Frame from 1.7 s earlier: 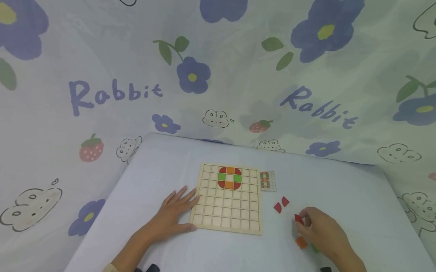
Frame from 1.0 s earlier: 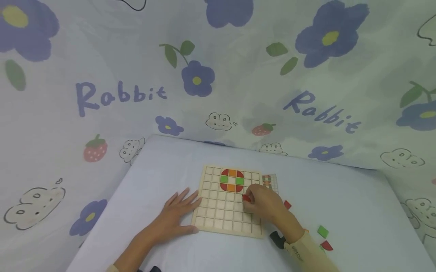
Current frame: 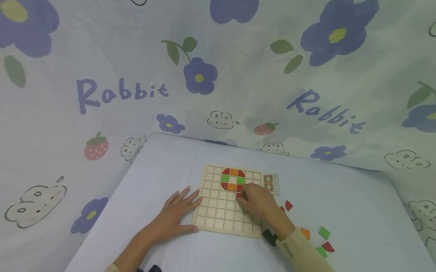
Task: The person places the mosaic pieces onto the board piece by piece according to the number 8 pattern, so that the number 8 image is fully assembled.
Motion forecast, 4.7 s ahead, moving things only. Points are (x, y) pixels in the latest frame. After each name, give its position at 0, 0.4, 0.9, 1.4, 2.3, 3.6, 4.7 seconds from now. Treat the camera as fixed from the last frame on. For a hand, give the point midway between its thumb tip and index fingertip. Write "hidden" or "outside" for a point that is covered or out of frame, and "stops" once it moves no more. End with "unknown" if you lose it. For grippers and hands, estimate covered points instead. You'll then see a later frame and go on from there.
orange square tile: (305, 233) (305, 233) (305, 233) (305, 233) (305, 232) (269, 209) (232, 196)
right hand: (232, 200) (233, 201) (238, 200) (273, 210) (301, 241) (266, 213) (230, 200)

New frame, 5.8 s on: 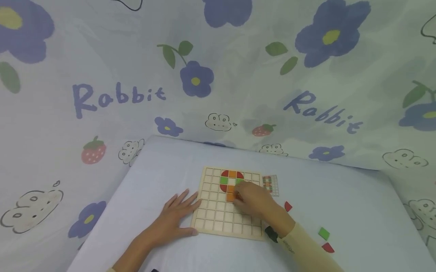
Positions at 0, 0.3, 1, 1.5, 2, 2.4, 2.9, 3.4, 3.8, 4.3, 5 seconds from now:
red quarter-circle tile: (288, 206) (288, 206) (287, 206) (287, 207) (287, 207) (287, 206) (267, 197) (236, 193) (223, 195) (220, 198) (221, 198)
right hand: (228, 200) (251, 201) (283, 207) (284, 211) (285, 211) (286, 209) (266, 201) (234, 196) (223, 197) (218, 199) (215, 196)

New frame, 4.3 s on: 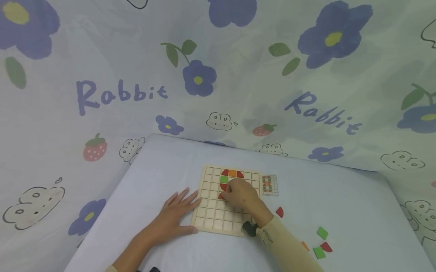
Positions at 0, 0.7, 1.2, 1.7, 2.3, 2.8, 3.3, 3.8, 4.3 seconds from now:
green square tile: (320, 253) (320, 253) (320, 253) (320, 253) (320, 253) (320, 253) (320, 253) (320, 255) (310, 242)
right hand: (218, 198) (216, 195) (224, 196) (252, 204) (281, 223) (300, 241) (311, 255) (315, 260) (304, 249)

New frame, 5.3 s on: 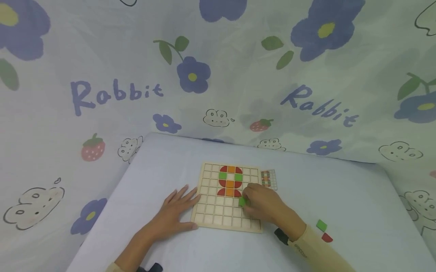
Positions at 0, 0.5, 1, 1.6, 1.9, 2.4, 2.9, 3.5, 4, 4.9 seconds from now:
red quarter-circle tile: (279, 205) (279, 205) (279, 205) (279, 205) (279, 205) (279, 205) (280, 205) (254, 209) (239, 211) (237, 211)
right hand: (238, 205) (233, 204) (237, 202) (270, 202) (278, 208) (274, 208) (275, 209) (248, 213) (235, 216) (232, 214)

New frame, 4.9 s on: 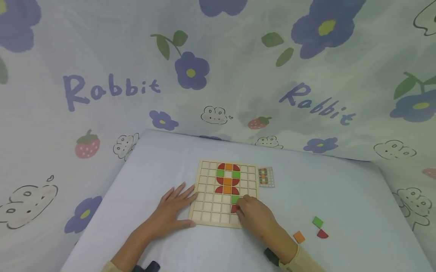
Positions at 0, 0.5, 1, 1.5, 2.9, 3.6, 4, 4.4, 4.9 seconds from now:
orange square tile: (299, 237) (299, 237) hidden hidden (292, 233) (247, 213) (227, 207) stops
right hand: (230, 212) (231, 211) (241, 210) (270, 226) (287, 240) (242, 218) (223, 210) stops

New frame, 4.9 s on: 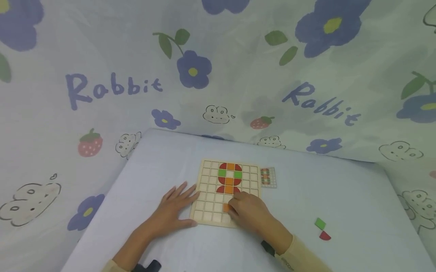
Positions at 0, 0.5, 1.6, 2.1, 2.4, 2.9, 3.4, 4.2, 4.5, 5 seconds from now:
red quarter-circle tile: (325, 236) (325, 236) (324, 235) (325, 232) (324, 231) (325, 235) (293, 225) (226, 205) (220, 206) (217, 207)
right hand: (223, 210) (230, 210) (322, 236) (322, 238) (320, 233) (322, 234) (290, 224) (222, 203) (217, 204) (212, 206)

